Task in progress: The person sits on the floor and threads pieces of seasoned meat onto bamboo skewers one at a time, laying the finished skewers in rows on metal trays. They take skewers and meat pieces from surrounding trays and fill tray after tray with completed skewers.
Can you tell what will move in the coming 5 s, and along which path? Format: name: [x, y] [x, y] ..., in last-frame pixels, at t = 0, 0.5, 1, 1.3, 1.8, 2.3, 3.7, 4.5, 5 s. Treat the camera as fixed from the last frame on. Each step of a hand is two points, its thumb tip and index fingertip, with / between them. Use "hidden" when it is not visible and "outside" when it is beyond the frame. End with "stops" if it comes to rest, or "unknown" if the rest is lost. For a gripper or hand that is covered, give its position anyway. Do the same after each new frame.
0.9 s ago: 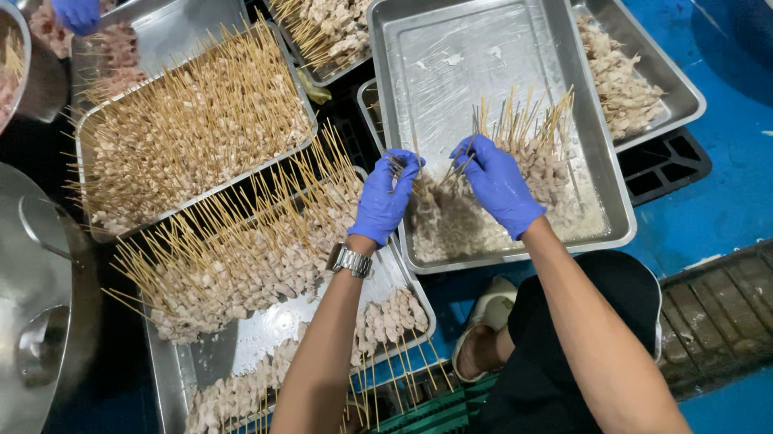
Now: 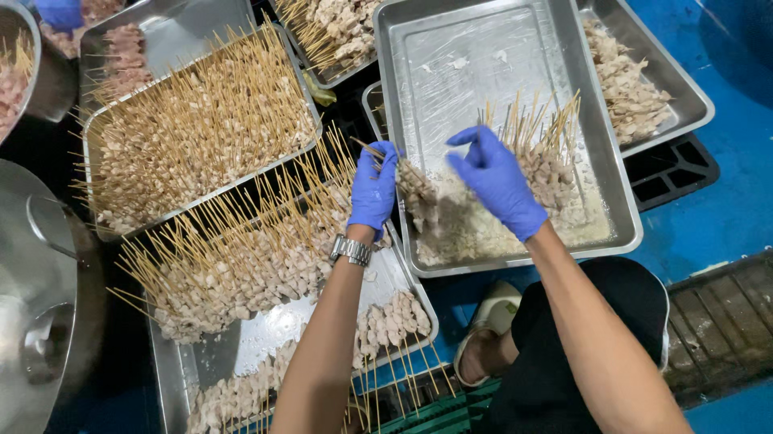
bunch of meat skewers: [412, 183] [413, 188] [427, 192] [422, 191] [416, 189] [417, 187] [424, 190] [424, 189] [433, 192]
small bunch of meat skewers: hidden [474, 177] [448, 187] [457, 187] [487, 173] [485, 174] [452, 186] [452, 177] [444, 182]
left hand: [395, 150]/[393, 143] [390, 143]/[392, 140] [440, 161]/[436, 150] [420, 152]/[419, 147] [397, 143]/[403, 139] [401, 138]/[403, 139] [433, 152]/[428, 147] [426, 146]/[422, 139] [422, 123]/[410, 126]
right hand: [452, 161]/[455, 149] [480, 148]/[474, 148] [439, 173]/[440, 164] [461, 154]/[458, 153] [511, 120]/[502, 128] [510, 120]/[498, 128] [446, 156]/[450, 151] [453, 145]/[457, 143] [432, 163]/[433, 156]

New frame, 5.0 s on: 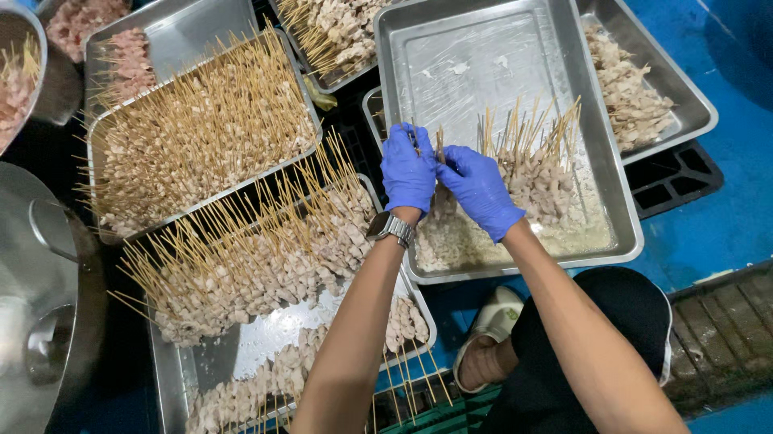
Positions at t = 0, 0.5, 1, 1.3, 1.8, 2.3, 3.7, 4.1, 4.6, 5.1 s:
bunch of meat skewers: [435, 195] [415, 186] [422, 195] [422, 192] [422, 194] [429, 200] [414, 195] [411, 198] [414, 202] [419, 205]
small bunch of meat skewers: [446, 186] [468, 178] [451, 186] [449, 185] [451, 185] [462, 181] [475, 168] [466, 172] [438, 198] [438, 202]
left hand: [424, 126]/[412, 129] [402, 133]/[385, 129] [419, 170]/[416, 155] [421, 160]/[422, 150] [420, 169]/[416, 145] [432, 176]/[432, 174] [396, 173]/[399, 172] [402, 178]/[397, 173] [411, 174]/[405, 162] [419, 182]/[420, 172]
right hand: [434, 166]/[435, 159] [475, 148]/[473, 151] [452, 153]/[449, 157] [442, 153]/[441, 147] [442, 153]/[447, 154] [453, 141]/[462, 149] [494, 117]/[489, 124] [480, 119]/[476, 126] [413, 182]/[421, 170] [418, 170]/[429, 165]

